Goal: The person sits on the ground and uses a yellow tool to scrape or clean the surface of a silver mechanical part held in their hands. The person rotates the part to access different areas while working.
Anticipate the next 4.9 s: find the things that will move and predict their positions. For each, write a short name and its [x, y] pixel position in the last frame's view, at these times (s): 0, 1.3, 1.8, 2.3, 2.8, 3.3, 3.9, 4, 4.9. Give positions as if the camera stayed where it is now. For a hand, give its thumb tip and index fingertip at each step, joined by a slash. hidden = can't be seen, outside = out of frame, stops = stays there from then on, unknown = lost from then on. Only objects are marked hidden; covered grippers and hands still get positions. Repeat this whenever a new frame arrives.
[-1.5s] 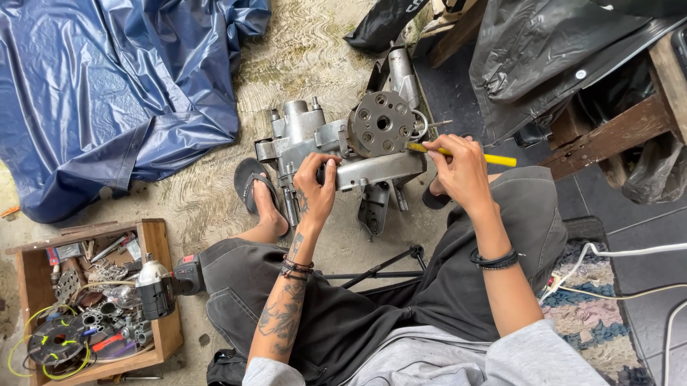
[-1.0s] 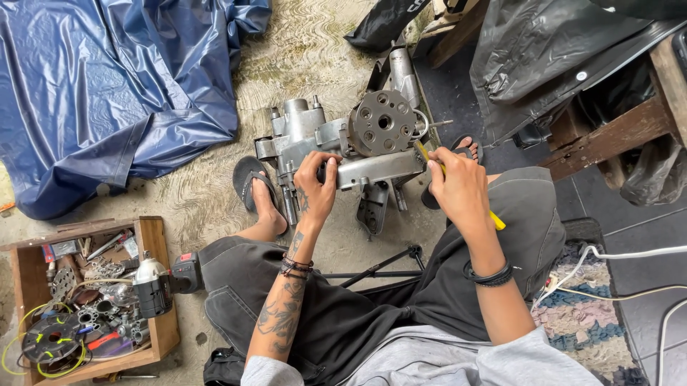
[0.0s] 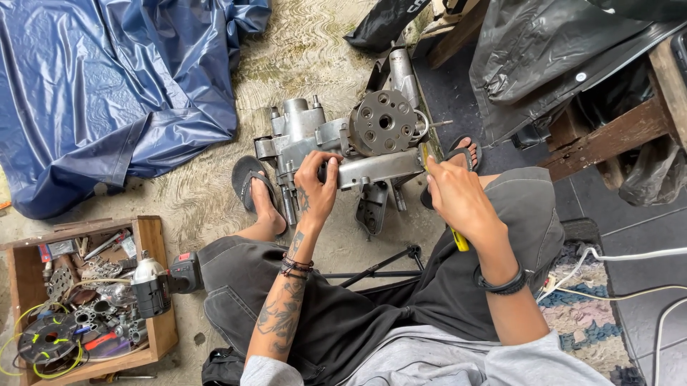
yellow-handled wire brush: [443, 198] [446, 203] [444, 203] [444, 203] [444, 203] [443, 191] [442, 188] [445, 196] [451, 228]
right hand: [431, 178]/[425, 163] [430, 182]/[422, 169] [429, 183]/[423, 168] [428, 182]/[423, 166] [430, 180]/[425, 165] [430, 171]/[421, 158] [430, 167]/[419, 154] [431, 177]/[422, 165] [436, 208]/[424, 194]

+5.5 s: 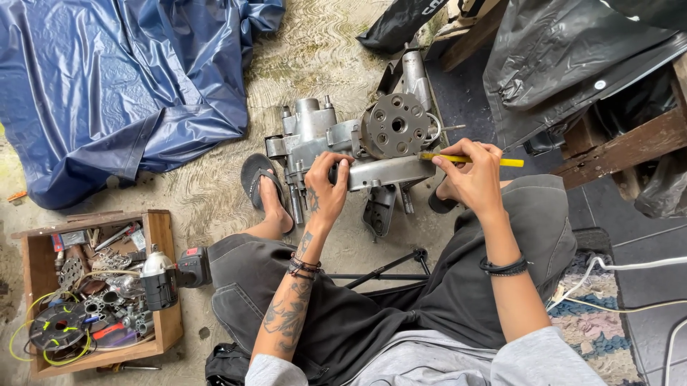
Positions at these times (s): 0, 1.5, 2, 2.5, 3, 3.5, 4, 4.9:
yellow-handled wire brush: [470, 160] [475, 169] [475, 176] [436, 171] [452, 173] [392, 157] stops
left hand: [344, 157]/[352, 161] [345, 157]/[354, 161] [345, 158]/[354, 162] [343, 156]/[354, 161] [323, 148]/[337, 148] stops
right hand: [432, 160]/[440, 155] [437, 172]/[446, 167] [438, 177]/[447, 172] [395, 182]/[403, 174] [411, 170]/[421, 168] [353, 177]/[363, 171] stops

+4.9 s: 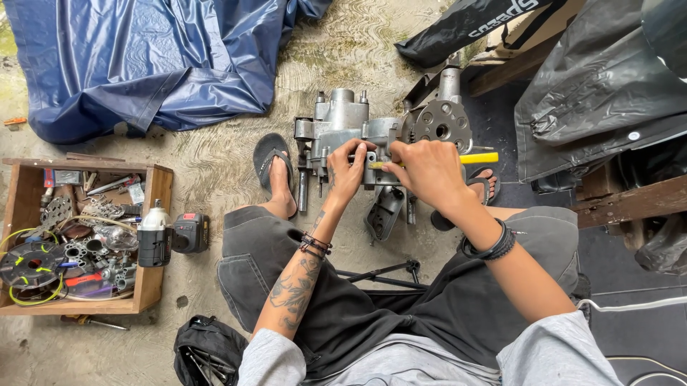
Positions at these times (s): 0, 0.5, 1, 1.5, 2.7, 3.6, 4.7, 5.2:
yellow-handled wire brush: [434, 162] [446, 168] [442, 165] [446, 172] [474, 170] [482, 177] [495, 180] [487, 182]
right hand: [390, 168]/[404, 165] [396, 174]/[413, 174] [397, 172]/[411, 168] [403, 181]/[416, 178] [427, 173]/[439, 171] [437, 180]/[448, 180] [452, 170]/[461, 171] [445, 175]/[454, 176]

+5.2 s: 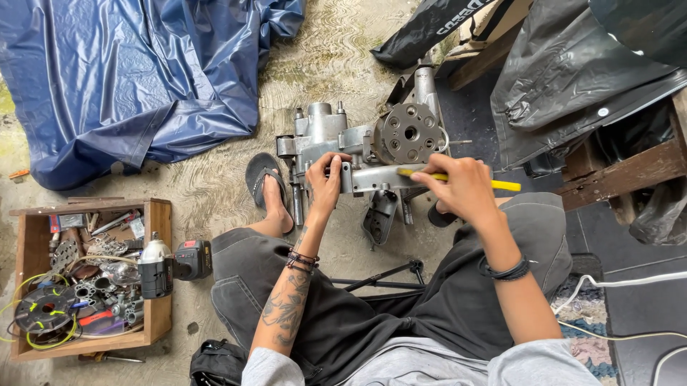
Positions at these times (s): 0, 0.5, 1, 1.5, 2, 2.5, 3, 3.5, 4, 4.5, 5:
yellow-handled wire brush: [459, 179] [477, 179] [414, 183] [358, 222] [331, 206] [330, 213] [328, 212] [326, 211] [324, 216] [322, 224] [323, 229]
left hand: [337, 153]/[351, 154] [337, 152]/[351, 154] [333, 172]/[347, 168] [344, 205]/[337, 185] [333, 195]/[329, 170] [336, 201]/[340, 180] [331, 197]/[333, 172] [330, 195]/[332, 172] [329, 202]/[330, 180] [327, 207]/[329, 184] [331, 206]/[332, 189]
right hand: [418, 178]/[428, 177] [439, 171]/[448, 171] [398, 179]/[392, 168] [366, 231]/[356, 216] [460, 160]/[455, 154] [454, 161]/[448, 160] [440, 168]/[441, 158] stops

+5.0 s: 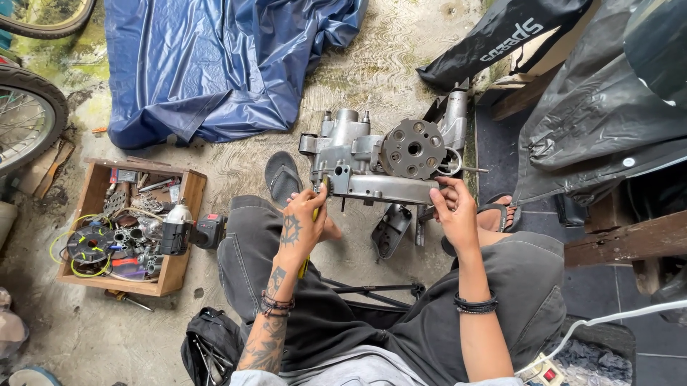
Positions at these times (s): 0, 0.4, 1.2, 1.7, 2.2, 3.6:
yellow-handled wire brush: [313, 223] [320, 212] [324, 222] [326, 219] [326, 207] [323, 208]
left hand: [325, 203]/[331, 188] [332, 191]/[338, 176] [337, 206]/[343, 189] [335, 201]/[342, 185] [336, 187]/[343, 171] [333, 188]/[341, 175]

